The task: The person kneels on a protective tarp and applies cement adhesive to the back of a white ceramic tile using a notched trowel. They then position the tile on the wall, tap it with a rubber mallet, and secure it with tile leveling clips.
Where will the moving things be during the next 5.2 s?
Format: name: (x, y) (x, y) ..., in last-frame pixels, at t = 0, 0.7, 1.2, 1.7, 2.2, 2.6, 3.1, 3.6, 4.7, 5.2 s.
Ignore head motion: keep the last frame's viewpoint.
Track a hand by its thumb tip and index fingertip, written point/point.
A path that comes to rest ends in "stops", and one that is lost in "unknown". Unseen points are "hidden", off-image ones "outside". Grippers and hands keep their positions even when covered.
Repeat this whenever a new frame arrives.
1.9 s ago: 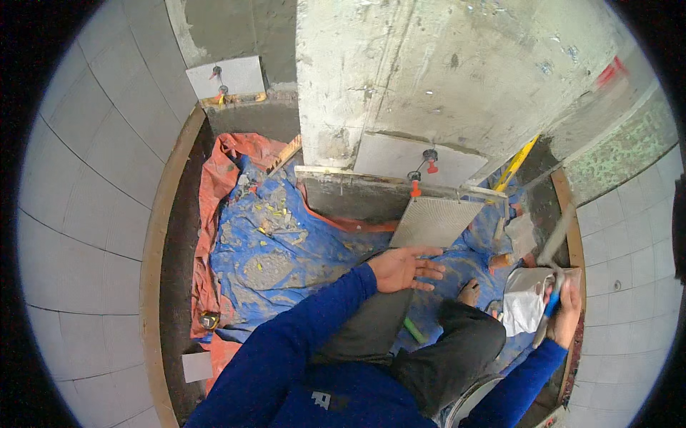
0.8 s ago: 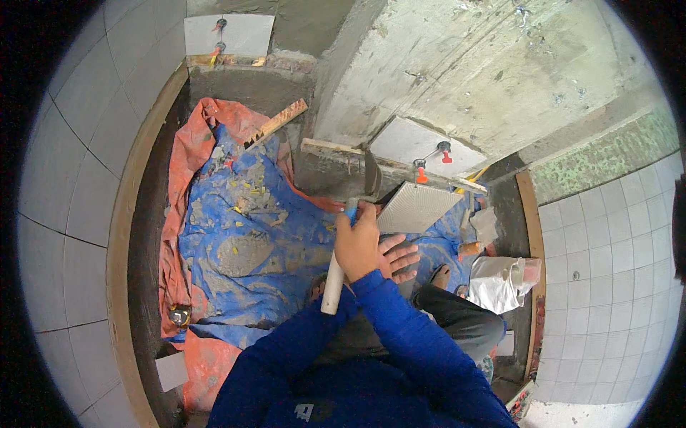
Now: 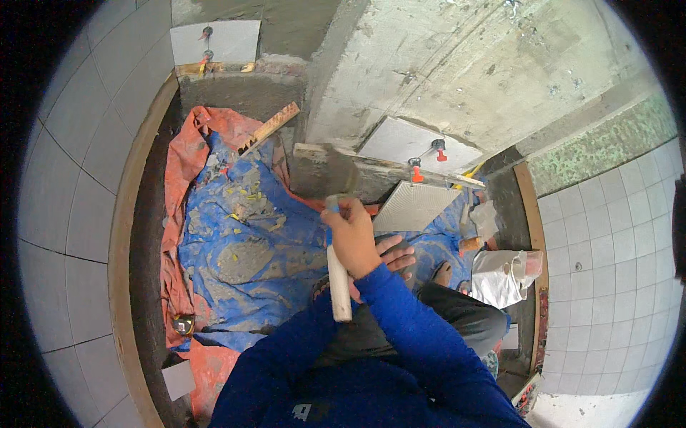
pointed trowel with blue and white handle: (333, 210) (530, 303) outside outside hidden hidden hidden hidden hidden hidden
left hand: (365, 246)/(397, 239) (359, 233)/(397, 242) (323, 179)/(361, 189) (384, 180)/(406, 185) (392, 203)/(394, 205) (484, 378)/(487, 370) (474, 393)/(474, 393) (458, 388)/(453, 388) (397, 257)/(394, 243) (333, 234)/(358, 227)
right hand: (325, 211)/(336, 203) (514, 309)/(526, 293) outside outside (427, 364)/(432, 366) (484, 370)/(482, 378) (491, 365)/(500, 370) (453, 365)/(453, 370) (425, 356)/(426, 352) (443, 372)/(436, 371)

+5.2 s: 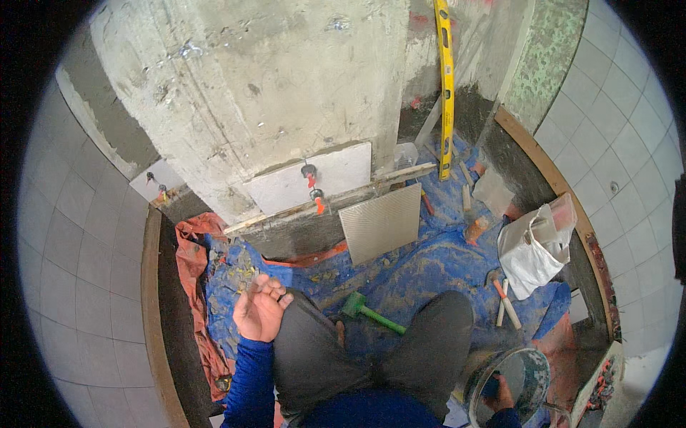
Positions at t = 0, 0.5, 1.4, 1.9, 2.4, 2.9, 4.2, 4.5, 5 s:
blue sponge: (491, 387) (501, 381) (502, 389) (513, 392) (515, 395) hidden (321, 213) (307, 216) (291, 231)
left hand: (240, 291)/(263, 279) (241, 300)/(259, 286) (221, 304)/(233, 287) (184, 299)/(208, 272) (337, 330)/(334, 309) (337, 332)/(334, 309) (337, 285)/(331, 273) (341, 277)/(335, 265) (346, 257)/(340, 253)
right hand: (495, 379)/(490, 379) (499, 379)/(493, 381) (501, 380)/(500, 385) (526, 380)/(517, 383) (519, 381)/(516, 383) (524, 374)/(520, 378) (324, 205)/(334, 201) (308, 209)/(318, 206) (286, 223)/(293, 215)

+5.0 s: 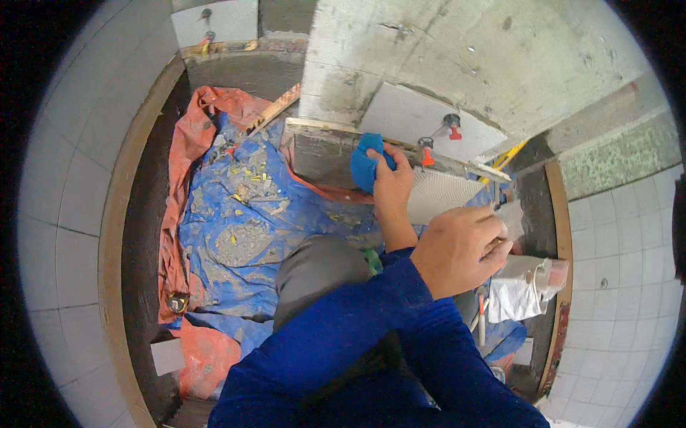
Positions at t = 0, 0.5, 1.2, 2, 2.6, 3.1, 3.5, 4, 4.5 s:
blue sponge: (369, 162) (353, 140) (389, 96) (492, 171) (453, 157) (470, 146) (501, 144) (459, 111) (524, 149)
left hand: (504, 246)/(498, 238) (476, 197)/(471, 197) (459, 181)/(447, 183) (427, 197)/(424, 203) (378, 181)/(369, 185) (395, 197)/(384, 196) (428, 232)/(424, 227) (444, 226)/(440, 222) (444, 224)/(439, 219)
right hand: (372, 151)/(378, 146) (354, 128)/(370, 131) (393, 80)/(413, 93) (501, 168)/(503, 164) (463, 154)/(459, 153) (480, 137)/(476, 133) (506, 139)/(507, 129) (461, 124)/(458, 116) (521, 156)/(520, 148)

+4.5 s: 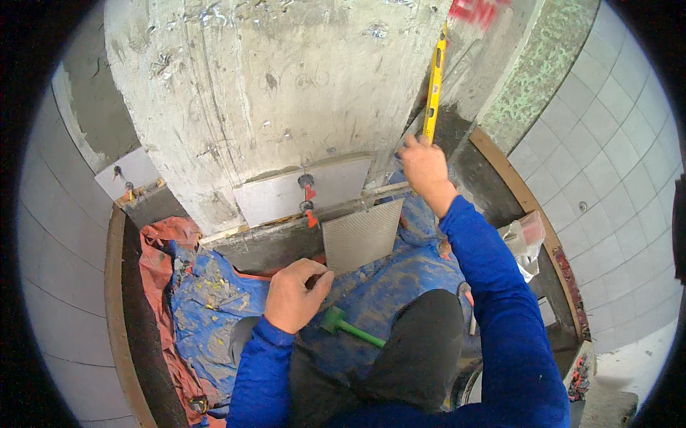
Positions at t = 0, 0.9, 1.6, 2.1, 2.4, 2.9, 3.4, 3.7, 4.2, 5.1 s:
blue sponge: (402, 153) (529, 364) (506, 377) (492, 384) (495, 390) (483, 394) (458, 220) (325, 188) (399, 168) (394, 174)
left hand: (330, 276)/(326, 273) (373, 305)/(367, 294) (341, 322)/(333, 308) (350, 324)/(343, 307) (345, 325)/(338, 309) (346, 328)/(338, 312) (338, 327)/(331, 311) (329, 315)/(319, 299) (329, 308)/(319, 294) (326, 316)/(317, 298)
right hand: (402, 161)/(398, 154) (532, 352)/(538, 351) (468, 389)/(468, 386) (493, 373)/(491, 375) (499, 375)/(500, 375) (495, 376)/(491, 380) (445, 228)/(473, 217) (323, 192)/(335, 177) (391, 169)/(420, 160) (378, 185)/(417, 165)

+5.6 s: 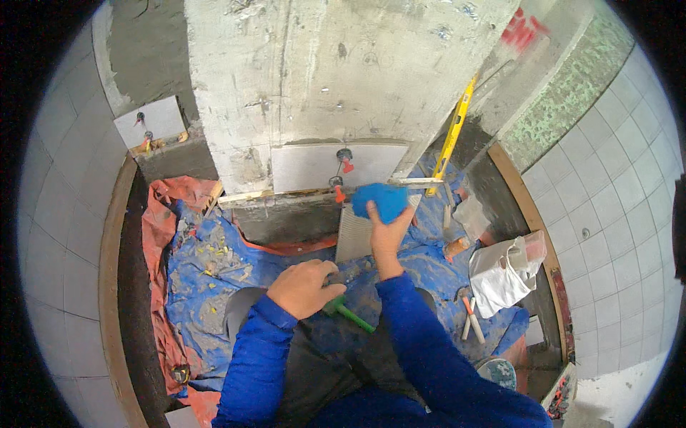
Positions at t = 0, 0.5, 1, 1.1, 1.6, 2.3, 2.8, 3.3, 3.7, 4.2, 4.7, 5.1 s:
blue sponge: (379, 202) (320, 179) (261, 217) (302, 229) (400, 233) (370, 191) (297, 191) (289, 214) (340, 269) (335, 252) (330, 227) (258, 220)
left hand: (342, 289)/(332, 273) (258, 239)/(265, 242) (262, 243)/(277, 250) (262, 244)/(277, 252) (201, 218)/(219, 227) (316, 229)/(324, 237) (371, 272)/(367, 275) (378, 276)/(366, 277) (399, 292)/(386, 280) (415, 305)/(407, 292) (336, 222)/(325, 207) (259, 215)/(246, 200)
right hand: (366, 210)/(396, 194) (305, 182)/(332, 184) (263, 241)/(282, 203) (293, 249)/(324, 212) (402, 239)/(414, 225) (360, 203)/(388, 184) (303, 211)/(301, 178) (305, 225)/(290, 200) (352, 280)/(349, 260) (372, 328)/(373, 310) (345, 250)/(357, 204) (360, 272)/(366, 243)

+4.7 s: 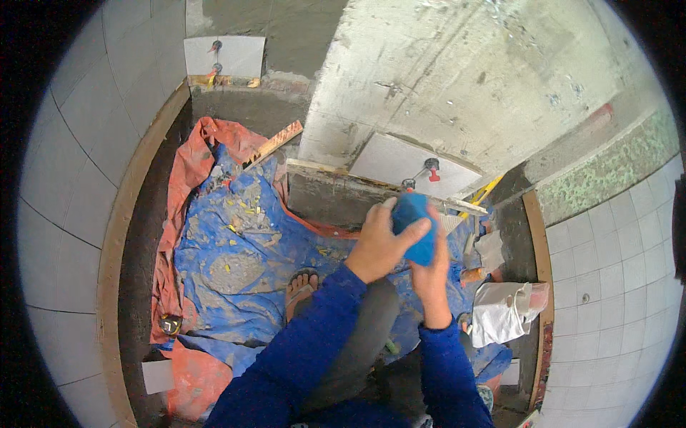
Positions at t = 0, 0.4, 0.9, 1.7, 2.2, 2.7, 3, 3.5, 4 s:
blue sponge: (414, 227) (319, 194) (333, 168) (310, 131) (504, 345) (451, 425) (425, 425) (443, 414) (443, 414)
left hand: (417, 224)/(404, 205) (329, 189)/(318, 171) (342, 173)/(330, 165) (322, 119)/(323, 112) (510, 336)/(501, 313) (475, 325)/(470, 330) (487, 364)/(476, 372) (482, 402)/(469, 405) (486, 414)/(476, 416)
right hand: (405, 251)/(431, 213) (405, 274)/(417, 248) (400, 308)/(402, 298) (404, 305)/(403, 297) (504, 346)/(511, 323) (440, 420)/(457, 419) (430, 408)/(433, 409) (474, 415)/(467, 413) (456, 422)/(455, 418)

